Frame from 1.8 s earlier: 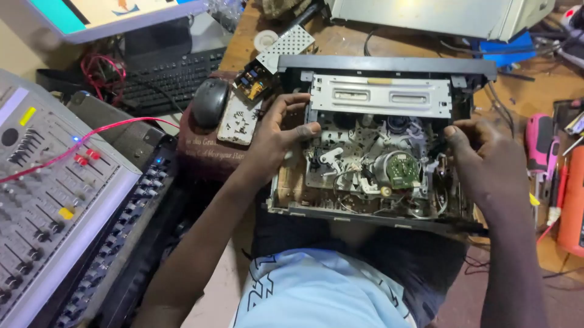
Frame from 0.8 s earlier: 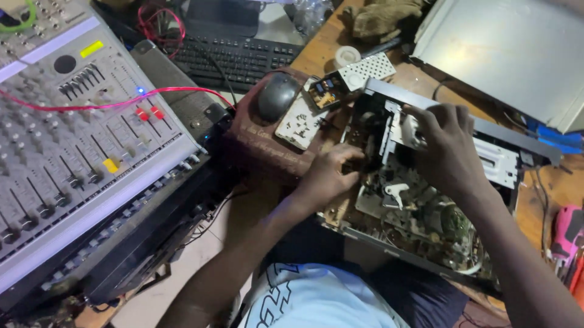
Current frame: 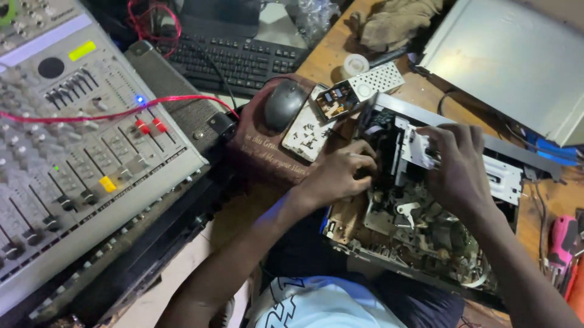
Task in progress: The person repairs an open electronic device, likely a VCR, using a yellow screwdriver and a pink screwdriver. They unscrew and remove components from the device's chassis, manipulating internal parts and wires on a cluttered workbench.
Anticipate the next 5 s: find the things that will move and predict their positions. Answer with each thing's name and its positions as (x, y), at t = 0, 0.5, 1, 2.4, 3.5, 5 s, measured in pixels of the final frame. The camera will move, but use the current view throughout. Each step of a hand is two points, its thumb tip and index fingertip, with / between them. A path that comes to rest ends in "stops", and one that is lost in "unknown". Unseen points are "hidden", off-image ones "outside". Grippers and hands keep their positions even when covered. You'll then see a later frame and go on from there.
left hand: (373, 179)/(375, 172) (369, 192)/(374, 177) (409, 188)/(383, 188) (422, 168)/(400, 189) (424, 179)/(404, 183) (433, 191)/(443, 192)
right hand: (444, 169)/(423, 129) (437, 171)/(424, 129) (430, 167)/(426, 137) (494, 238)/(483, 197) (427, 284)/(409, 265) (520, 221)/(542, 208)

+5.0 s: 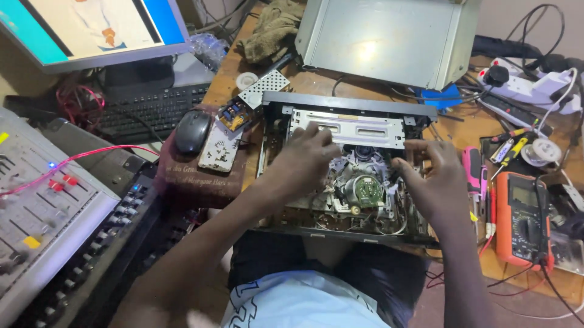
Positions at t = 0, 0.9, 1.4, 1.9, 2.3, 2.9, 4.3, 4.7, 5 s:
yellow screwdriver with black cap: (515, 149) (515, 149) (515, 149) (515, 149) (521, 143) (397, 157) (381, 150) (369, 148) (374, 148)
left hand: (324, 162)/(333, 160) (336, 160)/(344, 162) (336, 162)/(346, 163) (338, 159)/(347, 157) (338, 163)/(346, 160) (325, 172)/(324, 164) (300, 164)/(326, 151) (301, 166)/(317, 163) (297, 166)/(321, 160)
right hand: (395, 163)/(409, 147) (359, 181)/(352, 163) (419, 173)/(414, 162) (510, 172)/(513, 171) (510, 153)/(524, 161) (369, 165)/(377, 151) (374, 155)/(375, 154) (364, 154)/(364, 153) (366, 152)/(367, 153)

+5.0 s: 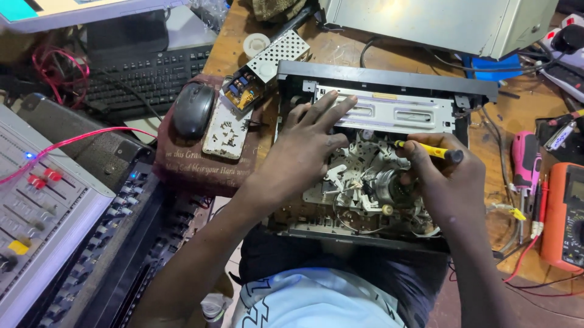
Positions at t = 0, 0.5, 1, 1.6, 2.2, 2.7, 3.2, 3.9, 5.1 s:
yellow screwdriver with black cap: (431, 150) (418, 151) (420, 151) (416, 149) (401, 131) (387, 136) (385, 138) (384, 141) (380, 141)
right hand: (407, 144)/(407, 144) (400, 145)/(400, 144) (404, 143)/(404, 143) (405, 139)/(405, 140) (398, 122)/(404, 132) (393, 129)/(401, 135) (387, 133)/(396, 135) (387, 139)/(390, 137) (382, 140)/(388, 137)

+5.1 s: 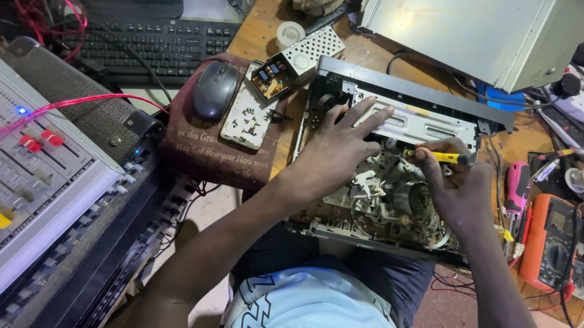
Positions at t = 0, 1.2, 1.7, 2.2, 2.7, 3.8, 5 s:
yellow screwdriver with black cap: (443, 157) (423, 131) (419, 126) (421, 131) (421, 126) (417, 129) (402, 127)
black screwdriver with red cap and yellow collar: (552, 155) (552, 155) (552, 155) (552, 155) (552, 155) hidden (434, 172)
left hand: (355, 157)/(376, 157) (346, 152)/(389, 158) (413, 144)/(450, 126) (422, 137)/(431, 129) (422, 135)/(427, 121) (419, 138)/(422, 127) (411, 140)/(410, 127)
right hand: (418, 153)/(420, 150) (402, 141)/(411, 138) (402, 143)/(428, 122) (526, 137)/(539, 136) (500, 183)/(492, 175) (534, 149)/(538, 145) (425, 173)/(427, 161)

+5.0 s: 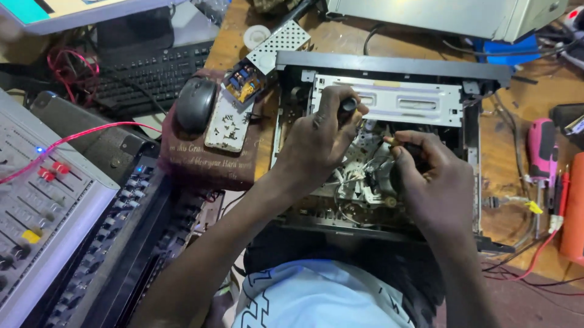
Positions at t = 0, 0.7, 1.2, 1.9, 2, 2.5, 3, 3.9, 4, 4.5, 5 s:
yellow screwdriver with black cap: (348, 108) (362, 108) (376, 112) (375, 111) (376, 111) (376, 110) (395, 112) (350, 113) stops
black screwdriver with red cap and yellow collar: (409, 149) (459, 153) (449, 153) (449, 153) (450, 153) (450, 153) (450, 153) (412, 144) stops
left hand: (359, 119)/(357, 105) (368, 120)/(366, 104) (380, 127)/(379, 111) (379, 129)/(379, 111) (376, 131)/(378, 110) (379, 127)/(380, 112) (394, 122)/(395, 117) (360, 129)/(354, 105) stops
right hand: (396, 151)/(396, 137) (446, 150)/(451, 140) (436, 149)/(439, 141) (436, 149)/(439, 140) (435, 149)/(439, 142) (434, 147)/(440, 141) (435, 148)/(441, 139) (402, 141)/(401, 134) stops

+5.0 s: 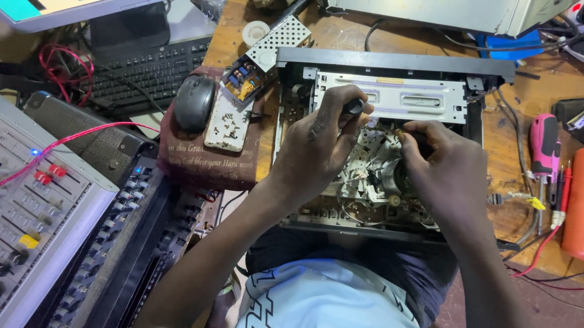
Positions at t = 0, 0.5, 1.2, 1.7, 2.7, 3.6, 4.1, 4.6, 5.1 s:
yellow screwdriver with black cap: (355, 108) (352, 107) (349, 107) (348, 107) (356, 116) (355, 120) (361, 124) (370, 143) (373, 142)
black screwdriver with red cap and yellow collar: (414, 138) (417, 133) (409, 131) (413, 131) (399, 129) (391, 125) (400, 118) (394, 115) (394, 115)
left hand: (365, 125)/(361, 100) (363, 123)/(357, 98) (360, 122)/(352, 98) (359, 121)/(350, 98) (366, 133)/(358, 113) (366, 133)/(355, 118) (373, 141)/(363, 122) (375, 151)/(372, 141) (377, 150)/(377, 138)
right hand: (406, 137)/(405, 127) (409, 130)/(407, 127) (399, 129)/(399, 124) (403, 132)/(399, 129) (389, 127)/(387, 126) (387, 135)/(392, 123) (383, 125)/(396, 111) (383, 124)/(388, 110) (381, 124)/(390, 108)

